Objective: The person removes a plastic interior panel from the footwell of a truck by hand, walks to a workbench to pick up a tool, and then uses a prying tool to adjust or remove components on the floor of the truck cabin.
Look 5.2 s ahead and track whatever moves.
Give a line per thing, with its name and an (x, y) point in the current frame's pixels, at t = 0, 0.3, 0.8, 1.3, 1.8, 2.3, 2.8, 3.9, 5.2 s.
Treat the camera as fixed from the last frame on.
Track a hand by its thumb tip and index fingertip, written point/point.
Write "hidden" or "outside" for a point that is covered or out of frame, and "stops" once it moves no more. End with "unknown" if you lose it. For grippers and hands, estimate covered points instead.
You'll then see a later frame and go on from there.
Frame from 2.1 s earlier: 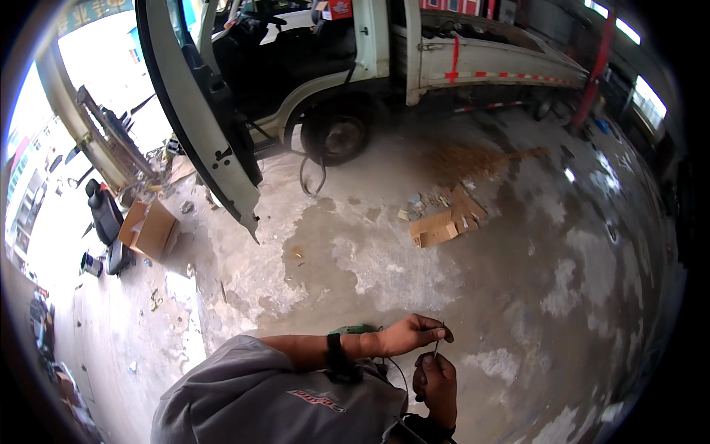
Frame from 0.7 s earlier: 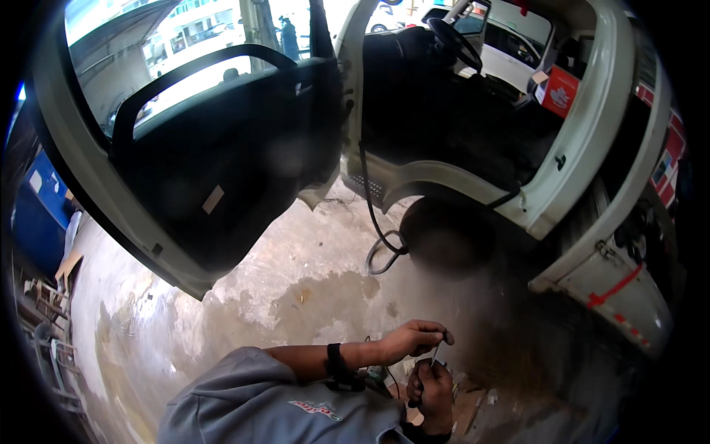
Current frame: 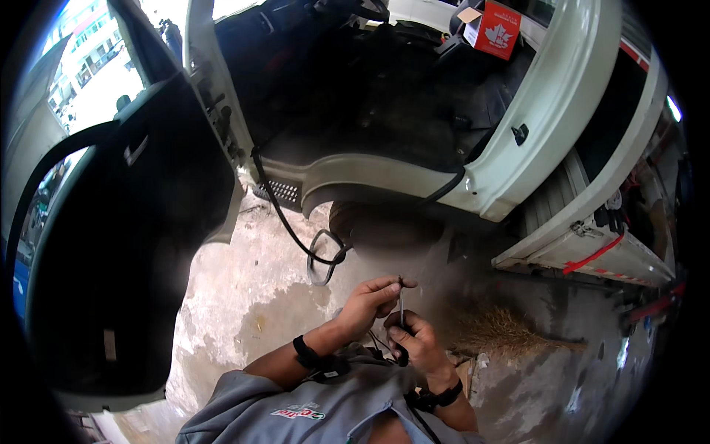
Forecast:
black-handled screwdriver: (402, 317) (391, 260) (373, 186) (396, 118) (416, 100) (441, 88) (459, 91) (470, 96) (473, 95)
left hand: (398, 284)/(412, 283) (387, 228)/(402, 231) (367, 162)/(380, 161) (384, 112)/(399, 120) (410, 102)/(418, 104) (441, 82)/(445, 86) (437, 90)/(432, 95) (403, 107)/(399, 107) (402, 109)/(398, 109)
right hand: (394, 327)/(389, 329) (389, 257)/(376, 269) (372, 190)/(360, 200) (396, 110)/(391, 116) (418, 90)/(418, 92) (437, 88)/(434, 95) (457, 91)/(459, 95) (469, 96)/(473, 98) (475, 96)/(479, 100)

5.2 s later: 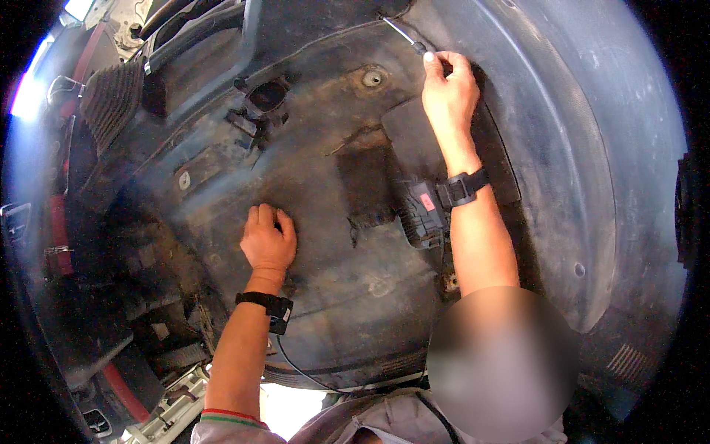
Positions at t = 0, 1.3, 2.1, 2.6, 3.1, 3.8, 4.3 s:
black-handled screwdriver: (417, 47) (411, 45) (406, 37) (408, 36) (409, 38) (410, 37) (424, 36)
right hand: (426, 54)/(439, 54) (411, 46)/(421, 57) (411, 42)/(417, 49) (408, 43)/(425, 45) (408, 46)/(417, 47) (409, 42)/(426, 47) (419, 42)/(429, 46)

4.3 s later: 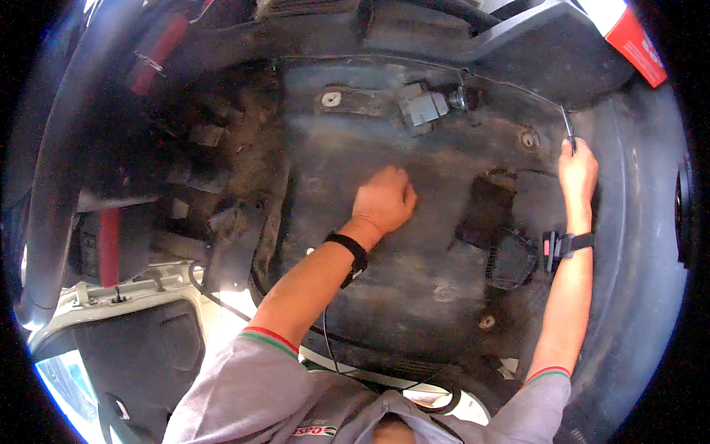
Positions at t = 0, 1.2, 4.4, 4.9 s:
black-handled screwdriver: (571, 138) (559, 130) stops
right hand: (567, 140)/(569, 146) (558, 133)/(562, 142) (559, 130)/(552, 135) (563, 129)/(554, 132)

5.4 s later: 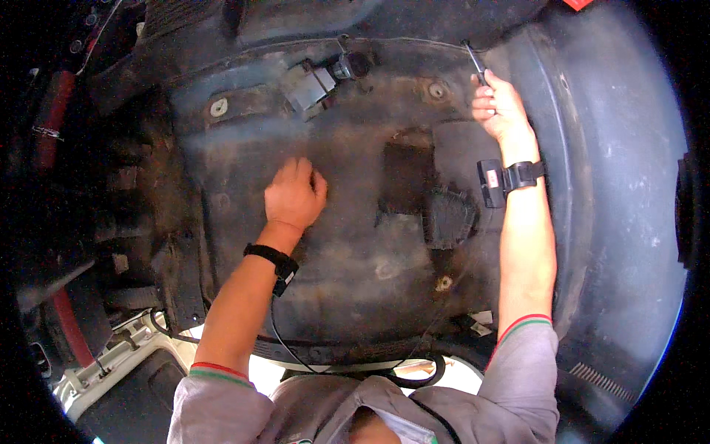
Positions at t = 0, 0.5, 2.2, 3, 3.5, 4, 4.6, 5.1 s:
black-handled screwdriver: (480, 73) (493, 77) (481, 76) (486, 75) (465, 65) (461, 64) (494, 78) (485, 74)
left hand: (316, 172)/(308, 173) (328, 176)/(319, 174) (315, 177)/(306, 176) (325, 175)/(315, 173) (302, 177)/(292, 177) (298, 178)/(291, 179) (326, 184)/(315, 179) (328, 181)/(317, 173)
right hand: (483, 74)/(474, 82) (490, 78)/(494, 86) (479, 80)/(483, 88) (485, 74)/(493, 79) (463, 73)/(471, 74) (460, 68)/(470, 71) (491, 89)/(499, 86) (486, 77)/(482, 79)

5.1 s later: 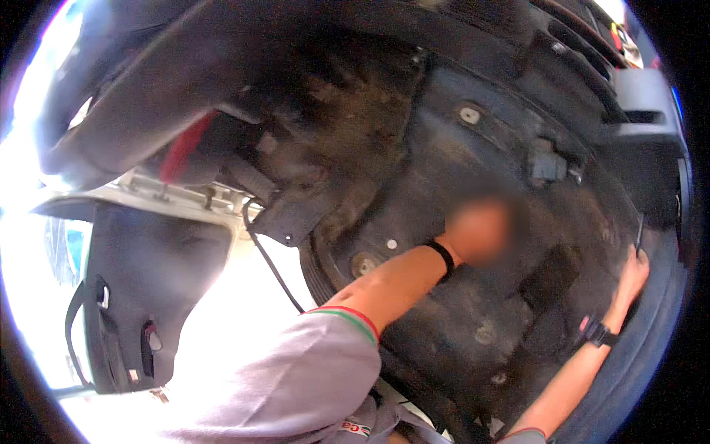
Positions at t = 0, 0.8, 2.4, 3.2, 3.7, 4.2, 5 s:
black-handled screwdriver: (638, 243) (640, 233) hidden (632, 237) (635, 233) (628, 218) (561, 338)
left hand: (506, 232)/(502, 219) (507, 226)/(505, 209) (503, 224)/(502, 209) (507, 227)/(507, 210) (506, 225)/(505, 212) (495, 223)/(489, 215) (505, 216)/(500, 208)
right hand: (637, 246)/(634, 245) (635, 239)/(643, 234) (631, 243)/(626, 234) (636, 238)/(628, 233) (634, 230)/(634, 239) (630, 225)/(622, 232) (566, 339)/(563, 330)

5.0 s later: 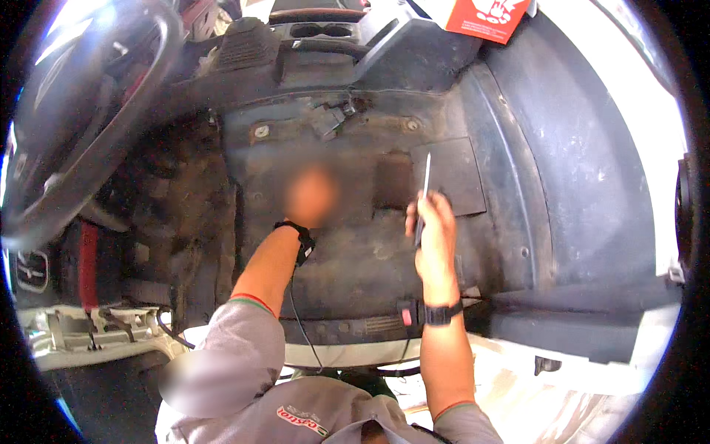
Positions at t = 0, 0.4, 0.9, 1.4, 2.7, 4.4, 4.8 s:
black-handled screwdriver: (424, 200) (409, 317) (334, 374) (287, 423) outside outside (319, 96)
left hand: (330, 181)/(324, 179) (305, 245)/(314, 243) (272, 383)/(275, 375) (240, 435)/(245, 425) outside (56, 324)/(60, 313) (137, 264)/(144, 253)
right hand: (427, 196)/(421, 195) (406, 322)/(404, 316) (335, 383)/(335, 372) (286, 430)/(289, 422) outside/(261, 442) outside (301, 91)/(308, 99)

